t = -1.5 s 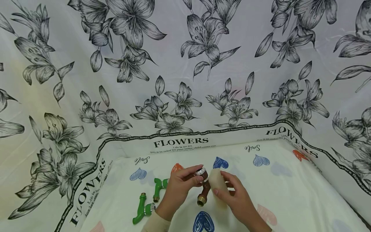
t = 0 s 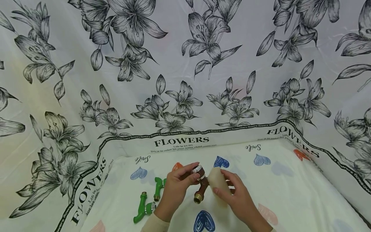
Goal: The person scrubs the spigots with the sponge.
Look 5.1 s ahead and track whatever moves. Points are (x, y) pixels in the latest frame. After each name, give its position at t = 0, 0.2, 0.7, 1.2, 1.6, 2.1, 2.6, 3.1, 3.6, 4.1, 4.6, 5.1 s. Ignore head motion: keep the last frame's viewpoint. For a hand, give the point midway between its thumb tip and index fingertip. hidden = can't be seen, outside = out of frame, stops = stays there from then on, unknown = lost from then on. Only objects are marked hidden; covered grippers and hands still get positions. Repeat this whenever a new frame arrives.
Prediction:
brown spigot: (202, 184) (202, 182) (197, 171) (198, 174) (203, 184) (198, 178) (198, 174) (198, 176) (201, 183) (196, 173) (198, 174) (201, 178)
cream sponge: (218, 184) (215, 186) (206, 192) (209, 189) (217, 184) (209, 190) (206, 196) (209, 192) (214, 188) (206, 196) (207, 193) (214, 184)
right hand: (211, 179) (209, 181) (199, 189) (203, 186) (211, 178) (202, 186) (199, 191) (202, 188) (209, 182) (199, 193) (201, 190) (209, 180)

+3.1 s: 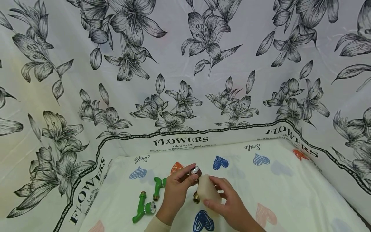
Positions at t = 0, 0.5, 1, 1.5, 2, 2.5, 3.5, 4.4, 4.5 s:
brown spigot: (198, 176) (200, 183) (195, 174) (197, 174) (201, 178) (204, 181) (196, 175) (200, 178) (200, 179)
cream sponge: (208, 191) (214, 187) (205, 196) (207, 192) (214, 184) (221, 178) (207, 191) (213, 184) (215, 183)
right hand: (201, 187) (208, 182) (198, 193) (201, 189) (208, 180) (215, 174) (202, 188) (207, 181) (208, 180)

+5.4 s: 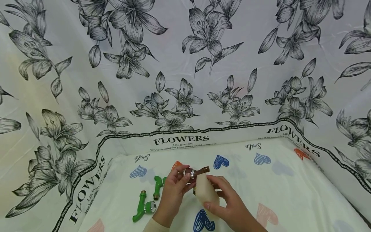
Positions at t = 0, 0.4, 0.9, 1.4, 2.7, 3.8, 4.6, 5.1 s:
brown spigot: (195, 174) (196, 177) (198, 179) (203, 182) (200, 179) (202, 191) (203, 189) (203, 187)
cream sponge: (206, 192) (208, 189) (211, 186) (220, 180) (211, 188) (216, 183) stops
left hand: (186, 171) (186, 172) (188, 173) (191, 175) (195, 179) (205, 189) stops
right hand: (201, 188) (202, 187) (206, 183) (214, 176) (205, 184) (211, 178) stops

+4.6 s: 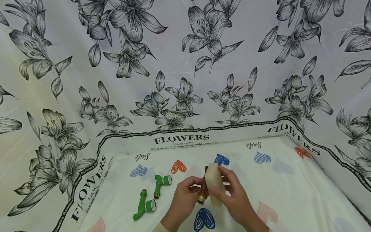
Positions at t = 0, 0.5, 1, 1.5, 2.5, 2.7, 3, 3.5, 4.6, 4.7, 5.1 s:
brown spigot: (203, 188) (203, 186) (206, 169) (208, 168) (207, 168) (206, 169) (207, 169) (201, 188) (195, 177) (195, 174) (195, 173)
cream sponge: (214, 182) (214, 182) (207, 189) (210, 185) (209, 186) (206, 190) (207, 189) (215, 180) (209, 186) (212, 185) (209, 188)
left hand: (203, 189) (203, 188) (200, 185) (202, 189) (200, 188) (199, 186) (200, 187) (205, 188) (197, 181) (196, 177) (197, 177)
right hand: (210, 177) (210, 177) (202, 186) (204, 183) (203, 184) (201, 188) (201, 186) (210, 176) (204, 184) (206, 183) (203, 184)

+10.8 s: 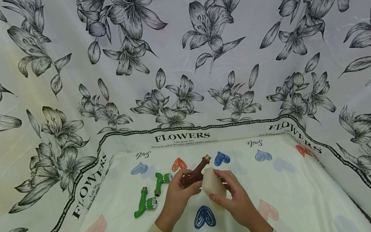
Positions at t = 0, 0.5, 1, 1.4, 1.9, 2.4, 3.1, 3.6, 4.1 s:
right hand: (207, 182) (212, 176) (211, 177) (208, 179) (212, 175) (210, 178) (210, 176) (213, 176) (209, 181)

